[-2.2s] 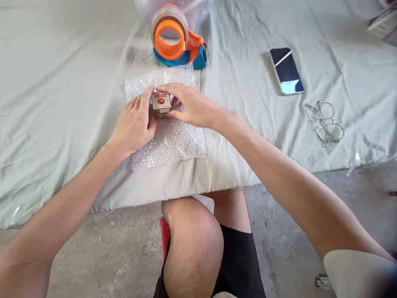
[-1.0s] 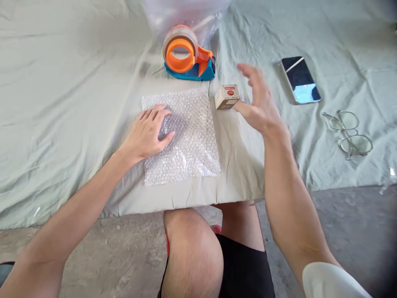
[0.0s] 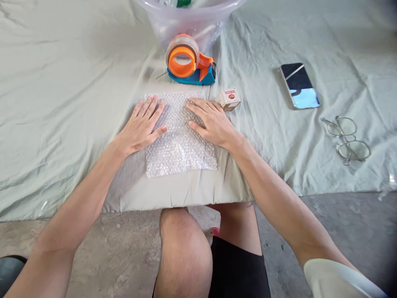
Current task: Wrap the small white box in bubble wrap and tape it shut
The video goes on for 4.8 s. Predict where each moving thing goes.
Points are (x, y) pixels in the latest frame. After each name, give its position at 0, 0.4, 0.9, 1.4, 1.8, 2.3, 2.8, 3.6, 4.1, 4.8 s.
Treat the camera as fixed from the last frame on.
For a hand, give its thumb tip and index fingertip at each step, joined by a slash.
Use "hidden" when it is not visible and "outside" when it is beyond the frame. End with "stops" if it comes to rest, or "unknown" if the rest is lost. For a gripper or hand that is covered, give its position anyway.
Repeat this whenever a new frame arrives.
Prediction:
small white box: (230, 99) (230, 99) (230, 99) (230, 99) (234, 90) (182, 111) (181, 117) (181, 115) (180, 114) (179, 121)
left hand: (168, 127)/(165, 103) (170, 124)/(168, 99) (170, 128)/(173, 108) (159, 125)/(171, 109) (162, 126)/(170, 110) (163, 127)/(169, 104) (151, 104)/(159, 93) (156, 126)/(165, 101) (157, 126)/(165, 101) (164, 123)/(157, 98)
right hand: (189, 123)/(181, 106) (190, 123)/(183, 106) (189, 122)/(184, 104) (214, 101)/(221, 79) (211, 95)/(228, 78) (184, 123)/(184, 98) (212, 103)/(201, 88) (185, 124)/(181, 108) (184, 123)/(181, 107) (201, 111)/(206, 97)

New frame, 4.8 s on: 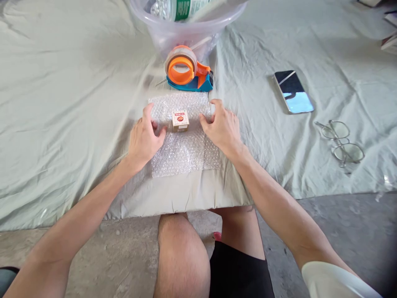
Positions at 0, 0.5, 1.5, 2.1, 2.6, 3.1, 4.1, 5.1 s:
bubble wrap sheet: (184, 136) (182, 136) (179, 138) (179, 139) (178, 138) (177, 139) (177, 147) (182, 127)
left hand: (163, 129)/(157, 105) (165, 118)/(159, 118) (175, 117)/(169, 128) (174, 121)/(176, 120) (178, 123)/(172, 116) unknown
right hand: (199, 116)/(204, 103) (195, 112)/(207, 104) (181, 128)/(179, 129) (182, 126)/(176, 129) (179, 127)/(186, 110) (176, 126)/(178, 115) (194, 132)/(182, 130) (180, 134)/(180, 133)

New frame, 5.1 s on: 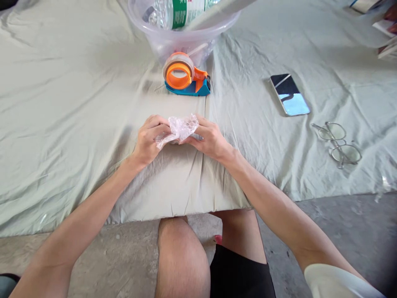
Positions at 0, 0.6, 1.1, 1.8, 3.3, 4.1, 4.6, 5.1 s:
bubble wrap sheet: (181, 131) (176, 124) (173, 126) (180, 133) (177, 134) (177, 134) (177, 142) (178, 141)
left hand: (177, 132)/(170, 137) (182, 127)/(167, 114) (178, 124)/(164, 123) (172, 135)/(179, 112) (164, 128)/(171, 127) (181, 147)/(176, 121) (180, 150)/(183, 131) (181, 144)/(183, 135)
right hand: (178, 138)/(179, 137) (174, 139)/(186, 132) (176, 135)/(173, 127) (177, 135)/(172, 123) (177, 143)/(177, 127) (175, 145)/(178, 127) (182, 149)/(179, 140) (184, 144)/(181, 135)

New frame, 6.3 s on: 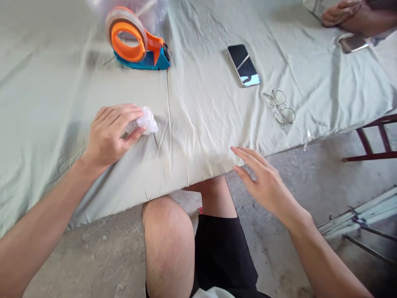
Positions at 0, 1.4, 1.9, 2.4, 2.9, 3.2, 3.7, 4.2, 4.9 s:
piece of clear tape: (236, 160) (228, 172) (233, 172) (240, 167) (198, 103) (131, 61) (128, 83) (134, 101) (135, 109)
left hand: (148, 133)/(148, 112) (146, 133)/(145, 110) (147, 137)/(145, 111) (146, 133)/(146, 114) (138, 121)/(145, 114) (140, 120)/(143, 112) (145, 127)/(147, 118) (143, 127)/(146, 121) (144, 123)/(143, 120)
right hand: (234, 165)/(225, 148) (218, 180)/(216, 176) (228, 178)/(221, 179) (252, 166)/(252, 167) (196, 97)/(204, 99) (139, 54)/(142, 58) (134, 94)/(124, 93) (140, 102)/(126, 98) (141, 108)/(136, 114)

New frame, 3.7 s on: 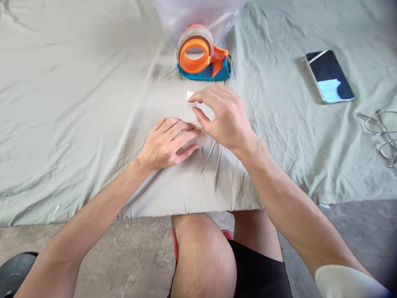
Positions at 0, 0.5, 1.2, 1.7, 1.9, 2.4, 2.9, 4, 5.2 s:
piece of clear tape: (190, 97) (190, 114) (192, 123) (194, 125) (194, 127) hidden hidden hidden hidden
left hand: (196, 141)/(202, 133) (193, 140)/(197, 134) (197, 137)/(197, 134) (200, 143)/(191, 124) (201, 145)/(190, 111) (200, 142)/(192, 117) (202, 144)/(191, 117) (197, 145)/(196, 107) (200, 147)/(193, 124)
right hand: (192, 107)/(182, 106) (194, 115)/(183, 110) (196, 121)/(190, 127) (191, 126)/(195, 132) (193, 127)/(196, 133) (220, 144)/(188, 137) (221, 140)/(189, 138) (213, 88)/(217, 98) (230, 78)/(212, 93)

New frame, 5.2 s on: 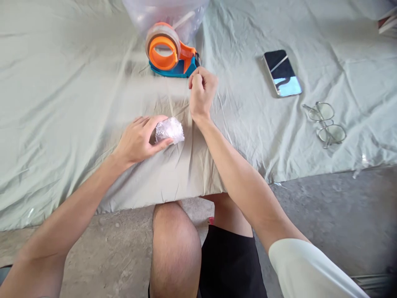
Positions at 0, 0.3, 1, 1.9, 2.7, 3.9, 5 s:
bubble wrap sheet: (169, 131) (156, 115) (153, 112) (155, 113) (158, 113) (152, 107) (151, 105)
left hand: (172, 139)/(167, 119) (162, 126)/(152, 100) (158, 123)/(147, 95) (153, 122)/(153, 97) (152, 122)/(154, 95) (154, 118)/(148, 95) (147, 109)/(143, 111)
right hand: (198, 74)/(183, 88) (159, 94)/(153, 103) (158, 100)/(147, 104) (156, 98)/(155, 103) (154, 100)/(155, 103) (153, 103)/(149, 106) (154, 102)/(145, 104)

